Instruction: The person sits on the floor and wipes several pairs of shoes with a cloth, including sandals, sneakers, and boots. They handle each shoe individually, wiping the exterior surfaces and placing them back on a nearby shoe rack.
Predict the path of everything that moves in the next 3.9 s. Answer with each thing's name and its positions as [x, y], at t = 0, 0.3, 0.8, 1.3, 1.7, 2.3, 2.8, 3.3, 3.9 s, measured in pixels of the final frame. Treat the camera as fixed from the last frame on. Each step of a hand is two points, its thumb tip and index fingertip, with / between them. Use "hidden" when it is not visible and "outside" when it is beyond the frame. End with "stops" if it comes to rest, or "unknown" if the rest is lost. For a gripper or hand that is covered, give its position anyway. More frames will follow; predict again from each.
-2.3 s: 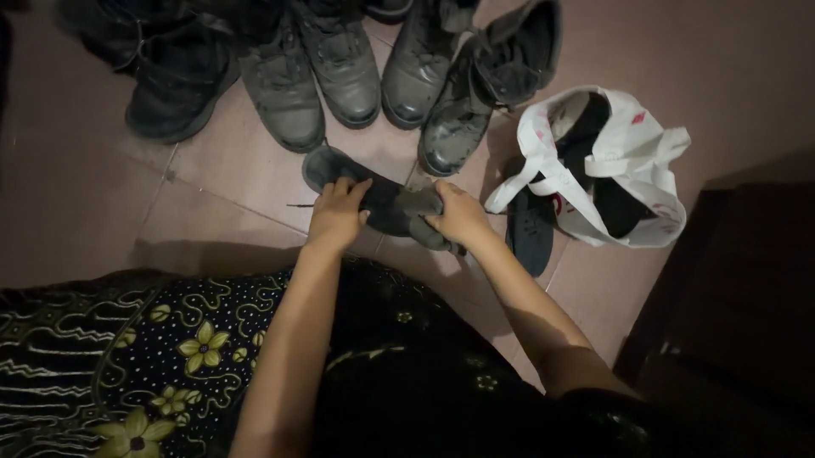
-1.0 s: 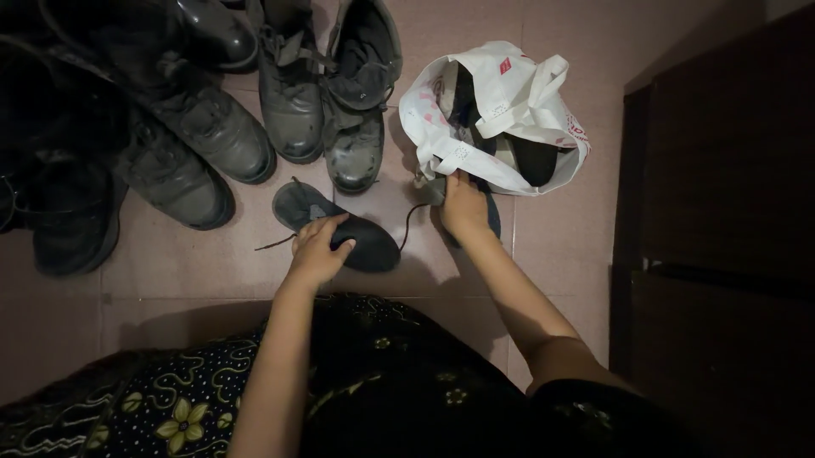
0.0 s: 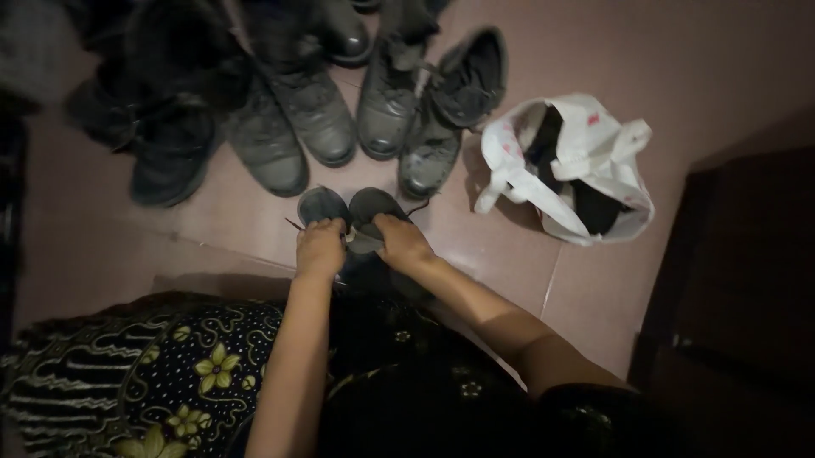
olive-grey wiping cloth: [367, 232] [322, 228] [162, 185] [110, 213] [127, 163] [96, 269] [119, 256] [205, 185] [176, 194]
dark lace-up sneaker: [331, 232] [280, 243] [105, 251] [11, 259] [50, 218] [21, 223] [40, 215] [69, 219] [83, 223]
dark lace-up sneaker: [387, 235] [343, 231] [233, 218] [210, 251] stops
left hand: [343, 239]/[343, 230] [295, 242]/[303, 234] [125, 238]/[105, 236] [42, 232]/[28, 228] [36, 240]/[107, 204] [47, 237]/[89, 190] [108, 223]/[139, 197] [57, 245]/[95, 199] [97, 224]/[101, 222]
right hand: [379, 247]/[377, 225] [341, 246]/[330, 224] [178, 193]/[167, 170] [127, 258]/[90, 197] [136, 209]/[120, 170] [164, 278]/[125, 270] [167, 265]/[141, 258] [202, 190]/[200, 180] [167, 214]/[177, 167]

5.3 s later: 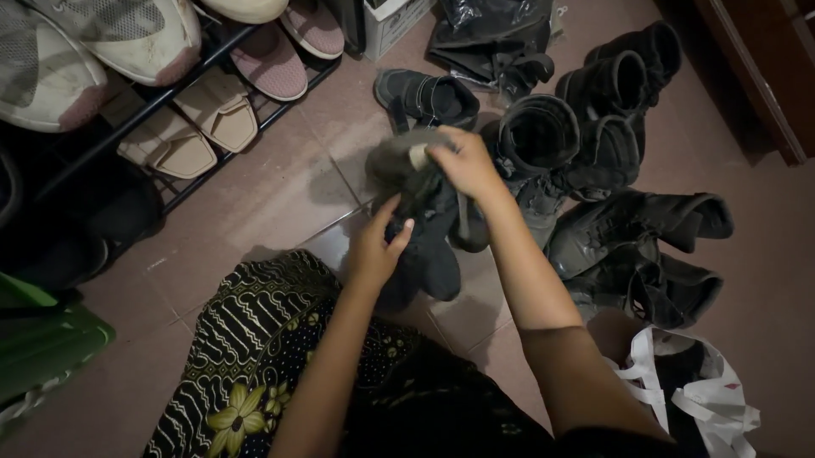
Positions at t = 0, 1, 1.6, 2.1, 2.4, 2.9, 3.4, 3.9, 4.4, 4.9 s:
olive-grey wiping cloth: [405, 162] [365, 182] [208, 153] [231, 148] [340, 175] [390, 212] [402, 197] [358, 193] [381, 198] [399, 173]
dark lace-up sneaker: [405, 242] [284, 172] [132, 161] [145, 160] [134, 157] stops
dark lace-up sneaker: [467, 223] [467, 223] [467, 223] [467, 223] [467, 223] [467, 223] [405, 246] [373, 204] [360, 199] [366, 214]
left hand: [409, 231]/[393, 206] [267, 176]/[257, 162] [144, 197]/[121, 186] [159, 184]/[134, 171] [241, 178]/[218, 163] [362, 205]/[359, 197] [384, 203]/[369, 192] [353, 179]/[375, 175] [333, 187]/[368, 184] [329, 189]/[361, 187]
right hand: [428, 148]/[427, 145] [349, 202]/[351, 201] [185, 149]/[197, 160] [215, 144]/[221, 149] [343, 198]/[354, 184] [390, 245]/[413, 199] [399, 235]/[408, 203] [381, 231]/[374, 176] [394, 210]/[386, 193] [396, 187]/[399, 171]

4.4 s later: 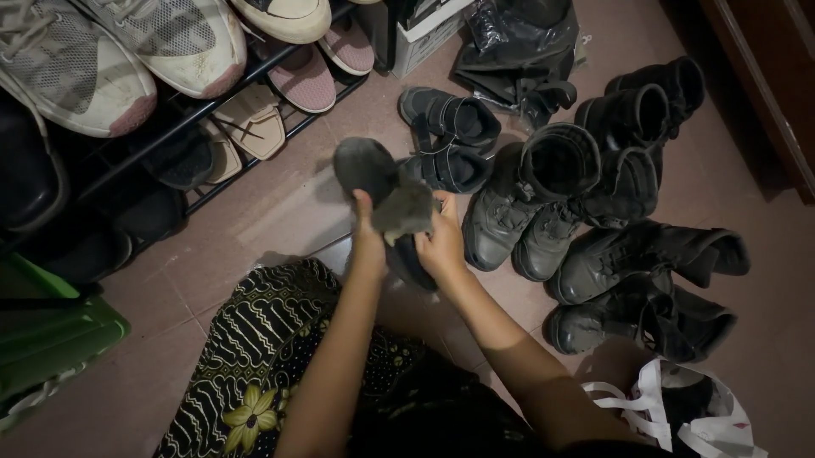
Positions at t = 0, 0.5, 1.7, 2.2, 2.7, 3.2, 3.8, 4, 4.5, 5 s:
olive-grey wiping cloth: [405, 210] [423, 186] [426, 176] [410, 264] [430, 221] [403, 195] [286, 128] [287, 122] [309, 131] [430, 180]
dark lace-up sneaker: [385, 210] [388, 225] [385, 217] [346, 205] [339, 197] [311, 162] [251, 139] [247, 138] [250, 128] [250, 128]
black velcro-strap shoe: [448, 169] [448, 169] [448, 169] [448, 169] [448, 169] [448, 169] [448, 169] [448, 169] [448, 169] [421, 180]
left hand: [357, 196]/[389, 194] [354, 198]/[383, 197] [344, 197]/[381, 186] [301, 198]/[335, 173] [298, 197]/[329, 170] [293, 174]/[312, 162] [267, 179]/[241, 164] [270, 174]/[245, 158] [285, 180]/[254, 167] [377, 209]/[372, 194]
right hand: [416, 223]/[410, 205] [420, 200]/[423, 184] [428, 197]/[418, 195] [424, 260]/[425, 243] [429, 226]/[435, 208] [390, 208]/[383, 207] [278, 138]/[275, 136] [275, 140]/[275, 142] [308, 139]/[310, 132] [435, 196]/[447, 176]

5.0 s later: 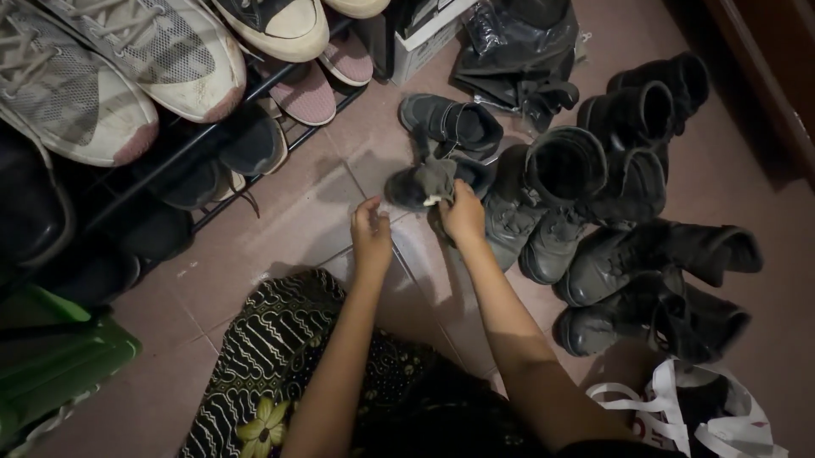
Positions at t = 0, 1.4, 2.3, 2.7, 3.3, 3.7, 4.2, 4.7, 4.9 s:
olive-grey wiping cloth: [436, 184] [424, 238] [440, 221] [527, 182] [489, 199] [432, 269] [394, 274] [443, 244] [449, 241]
black velcro-strap shoe: [427, 184] [394, 188] [417, 218] [403, 217] [422, 233] [387, 205] [395, 198] [397, 200] [407, 207]
left hand: [383, 215]/[378, 200] [390, 226]/[389, 216] [395, 241]/[403, 231] [387, 242]/[389, 227] [398, 259]/[394, 225] [390, 224]/[373, 189] [404, 228]/[375, 193] [389, 232]/[365, 196] [398, 238]/[371, 197]
right hand: [441, 200]/[453, 180] [440, 232]/[435, 212] [462, 222]/[471, 200] [562, 187]/[533, 176] [506, 191]/[502, 164] [426, 246]/[423, 245] [372, 261]/[390, 237] [438, 211]/[439, 211] [439, 208]/[445, 207]

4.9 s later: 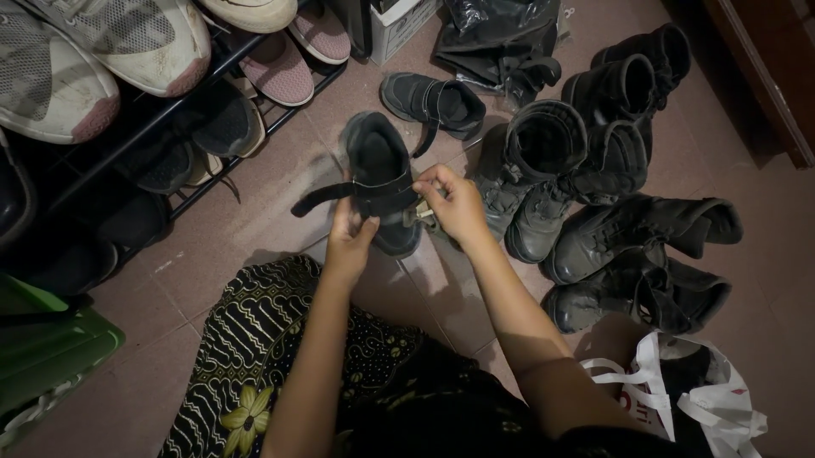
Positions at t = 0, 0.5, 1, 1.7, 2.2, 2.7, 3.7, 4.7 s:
olive-grey wiping cloth: [429, 219] [390, 250] [427, 222] [433, 228] [421, 238] [403, 167] [406, 199] [392, 215]
black velcro-strap shoe: [381, 182] [371, 171] [381, 181] [391, 191] [379, 189] [412, 228] [392, 208] [359, 201]
left hand: [377, 218]/[348, 178] [382, 214]/[358, 172] [375, 222]/[354, 177] [384, 230]/[369, 180] [386, 225]/[389, 212] [397, 233]/[411, 216] [409, 214]/[398, 201] [315, 189]/[338, 175]
right hand: [417, 185]/[423, 185] [376, 221]/[393, 203] [409, 187]/[404, 162] [412, 203]/[408, 183] [416, 215]/[414, 194] [408, 180]/[410, 159] [417, 188]/[423, 173] [411, 206]/[404, 195]

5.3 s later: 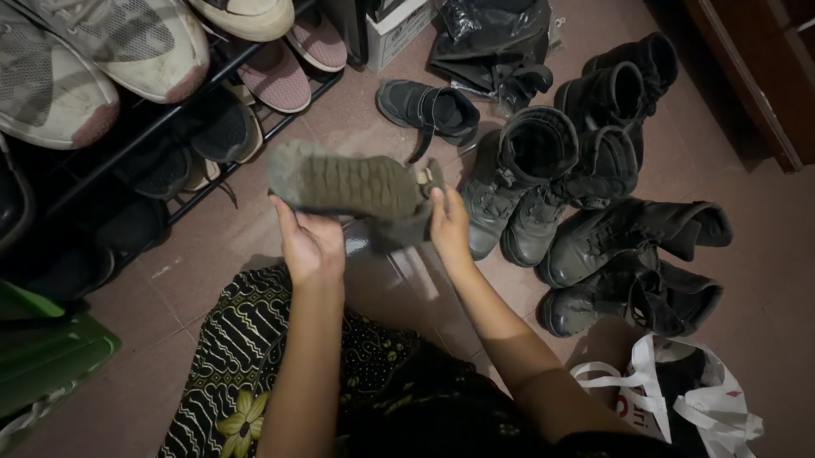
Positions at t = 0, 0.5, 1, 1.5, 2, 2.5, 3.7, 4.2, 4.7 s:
olive-grey wiping cloth: [418, 204] [426, 201] [432, 206] [428, 208] [405, 185] [423, 180] [295, 200] [149, 215] [131, 240]
black velcro-strap shoe: [346, 184] [354, 172] [360, 188] [354, 194] [339, 196] [352, 194] [188, 217] [78, 256] [65, 263]
left hand: [273, 198]/[292, 168] [324, 200]/[316, 182] [355, 207]/[341, 186] [370, 214]/[346, 199] [334, 203]/[327, 202] [341, 197]/[339, 204] [176, 239]/[142, 234] [84, 288]/[32, 298] [70, 259]/[24, 250]
right hand: [432, 190]/[434, 183] [413, 210]/[431, 186] [425, 204]/[436, 190] [419, 203]/[432, 190] [417, 198]/[406, 165] [422, 202]/[420, 176] [280, 214]/[296, 208] [129, 235]/[150, 223] [91, 231]/[94, 221]

